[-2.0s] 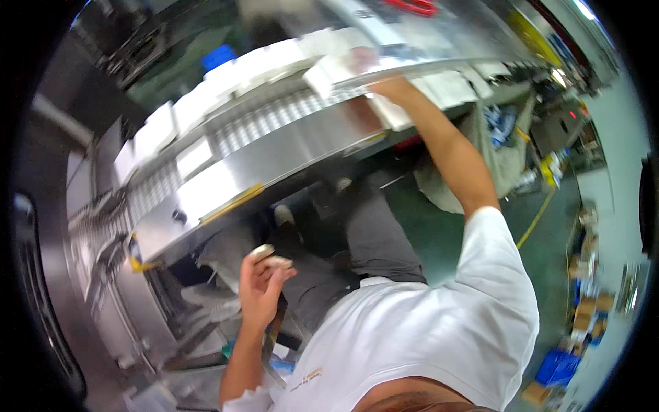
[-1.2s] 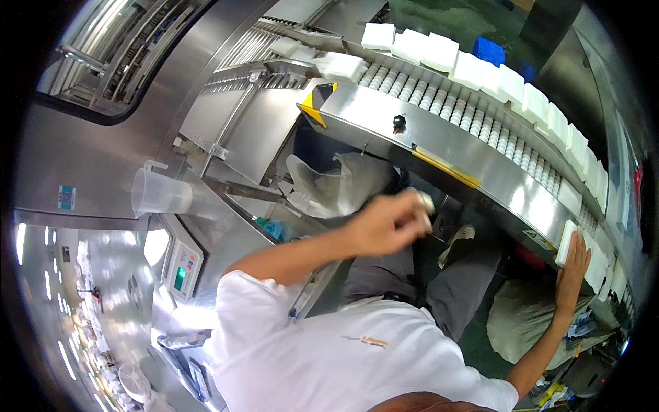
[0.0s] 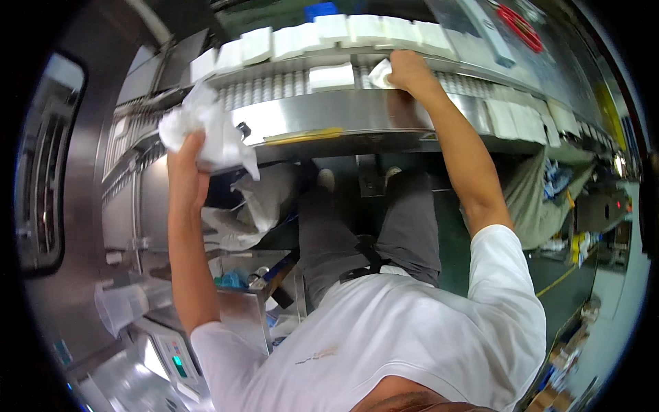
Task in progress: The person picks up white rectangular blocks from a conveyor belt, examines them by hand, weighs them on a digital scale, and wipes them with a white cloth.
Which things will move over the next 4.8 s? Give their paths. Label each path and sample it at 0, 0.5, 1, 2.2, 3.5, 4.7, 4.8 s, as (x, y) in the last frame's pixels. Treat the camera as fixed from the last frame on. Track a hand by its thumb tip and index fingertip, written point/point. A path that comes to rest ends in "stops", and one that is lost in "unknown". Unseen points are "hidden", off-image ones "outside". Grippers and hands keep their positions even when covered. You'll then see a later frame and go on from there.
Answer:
large crumpled white cloth: (206, 132) (323, 145) (288, 220) (188, 340) (215, 366) stops
small crumpled white cloth: hidden hidden hidden (390, 151) (186, 310) hidden hidden
white rectangular block: (523, 123) (523, 123) (523, 123) (523, 123) (431, 82) hidden hidden
white rectangular block: (539, 127) (539, 127) (539, 127) (539, 127) (539, 127) (538, 130) (541, 140)
left hand: (200, 131)/(197, 118) (316, 135)/(316, 122) (274, 227)/(280, 205) (194, 357)/(164, 341) (186, 309)/(173, 308) (236, 245)/(204, 232) (225, 245)/(206, 232)
right hand: (388, 75)/(396, 68) (407, 143)/(406, 110) (511, 131)/(506, 107) (377, 159)/(363, 120) (451, 67)/(450, 69) (531, 144)/(528, 119) (535, 157)/(533, 131)

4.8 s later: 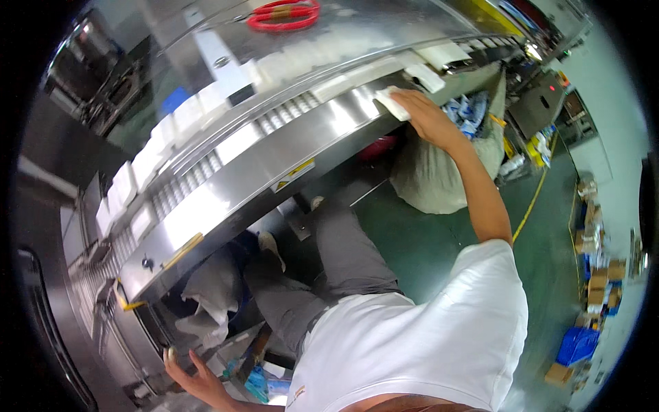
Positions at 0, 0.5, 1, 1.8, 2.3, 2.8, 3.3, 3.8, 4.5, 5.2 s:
white rectangular block: (392, 104) (307, 166) (270, 144) (319, 109) (373, 92) (364, 104) stops
left hand: (188, 354)/(170, 351) (217, 338)/(200, 331) (212, 340)/(199, 333) (206, 344)/(197, 340) (209, 344)/(199, 340) (207, 345)/(198, 341) (208, 346)/(199, 342) (209, 344)/(200, 339) stops
right hand: (416, 115)/(394, 94) (334, 159)/(322, 143) (292, 130)/(283, 124) (342, 93)/(332, 88) (386, 88)/(387, 86) (281, 98)/(285, 78) (256, 82)/(249, 68) (350, 128)/(318, 113) (361, 37)/(355, 26) (348, 41)/(345, 31)

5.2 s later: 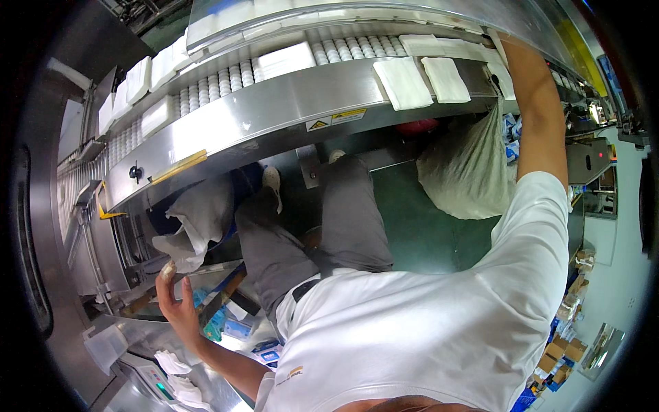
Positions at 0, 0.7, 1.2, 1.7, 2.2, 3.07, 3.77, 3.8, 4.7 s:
white rectangular block: hidden (359, 133) (242, 221) (303, 195) (483, 74) hidden hidden hidden hidden
left hand: (184, 280)/(173, 268) (262, 244)/(273, 205) (263, 208)/(258, 187) (287, 203)/(274, 182) (300, 213)/(288, 184) (280, 247)/(260, 221) stops
right hand: (441, 12)/(440, 3) (427, 98)/(407, 66) (332, 215)/(327, 139) (330, 195)/(326, 176) (484, 75)/(480, 81) (382, 29)/(389, 20) (384, 22)/(386, 14) (383, 21)/(385, 14) (384, 22)/(381, 14)

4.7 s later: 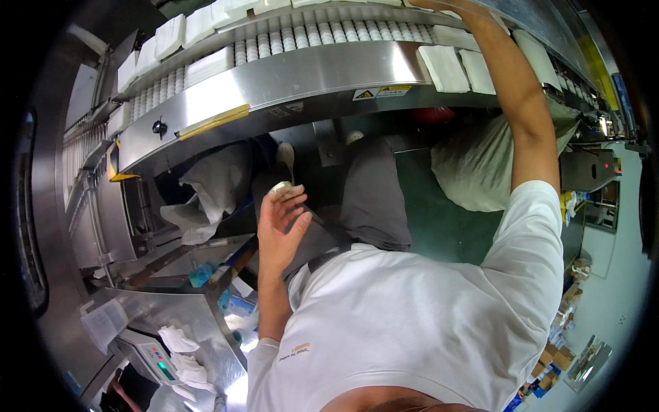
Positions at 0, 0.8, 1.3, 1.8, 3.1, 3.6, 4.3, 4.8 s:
white rectangular block: (478, 72) (478, 72) (478, 72) (478, 72) (478, 72) (478, 72) (484, 70) (450, 44)
white rectangular block: (444, 69) (444, 69) (444, 69) (444, 69) (456, 76) (363, 9) hidden hidden
white rectangular block: hidden (346, 60) (349, 61) (327, 97) hidden hidden hidden hidden
left hand: (309, 216)/(289, 186) (323, 87)/(273, 47) (346, 70)/(323, 32) (305, 97)/(296, 71) (287, 224)/(270, 196) (273, 228)/(259, 202) (280, 221)/(268, 197) (288, 218)/(278, 193)
right hand: (425, 13)/(422, 5) (374, 65)/(359, 38) (359, 81)/(375, 46) (353, 95)/(345, 78) (470, 96)/(450, 66) (376, 14)/outside (467, 82)/(478, 48) (467, 69)/(467, 44)

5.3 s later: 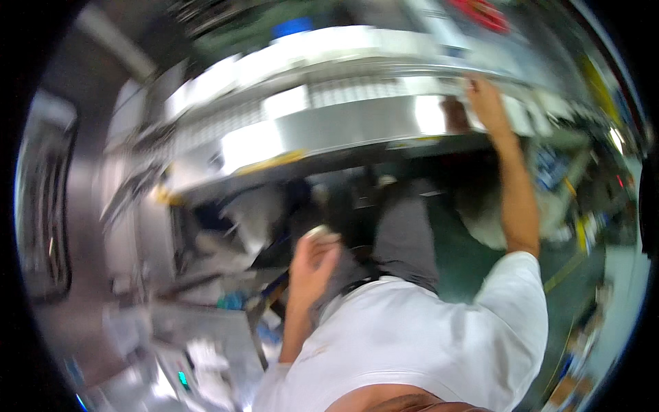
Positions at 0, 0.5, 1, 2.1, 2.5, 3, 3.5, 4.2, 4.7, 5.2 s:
white rectangular block: (539, 118) (539, 118) (539, 118) (539, 118) (536, 118) (491, 86) (309, 82) hidden hidden hidden
white rectangular block: (518, 116) (519, 116) (465, 91) hidden hidden hidden hidden hidden hidden hidden
left hand: (335, 253)/(324, 231) (343, 248)/(336, 227) (330, 246)/(308, 233) (330, 255)/(310, 237) (328, 257)/(309, 240) (333, 256)/(313, 241) (331, 256)/(313, 241) (354, 297)/(352, 288) (351, 294)/(347, 284) (343, 289)/(344, 280)
right hand: (464, 82)/(465, 77) (519, 138)/(517, 111) (479, 93)/(475, 78) (551, 144)/(546, 110) (542, 134)/(533, 105) (500, 84)/(493, 76) (323, 78)/(324, 75) (394, 289)/(390, 286) (392, 293)/(385, 287) (384, 289)/(378, 284)

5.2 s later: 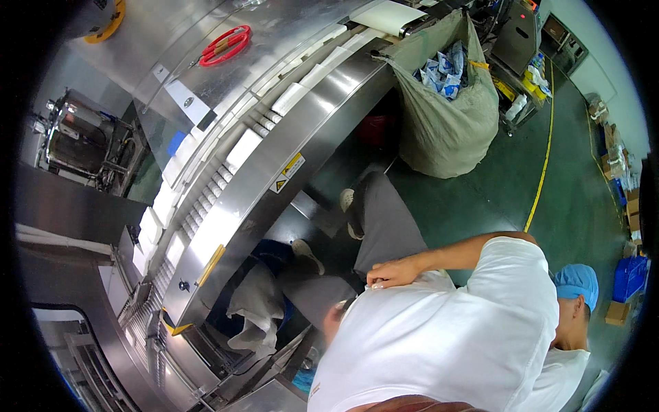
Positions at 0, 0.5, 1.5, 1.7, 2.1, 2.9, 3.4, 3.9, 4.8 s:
left hand: (352, 311)/(348, 303) (354, 311)/(349, 302) (338, 300)/(335, 292) (345, 307)/(341, 298) (354, 312)/(350, 299) (360, 311)/(358, 304) (358, 312)/(356, 302) (355, 311)/(353, 303) (351, 318)/(343, 308)
right hand: (377, 290)/(372, 288) (379, 288)/(373, 287) (330, 304)/(332, 298) (341, 304)/(342, 302) (353, 298)/(346, 301) (362, 298)/(362, 295) (358, 298)/(359, 294) (355, 297)/(357, 293) (306, 88)/(281, 68)

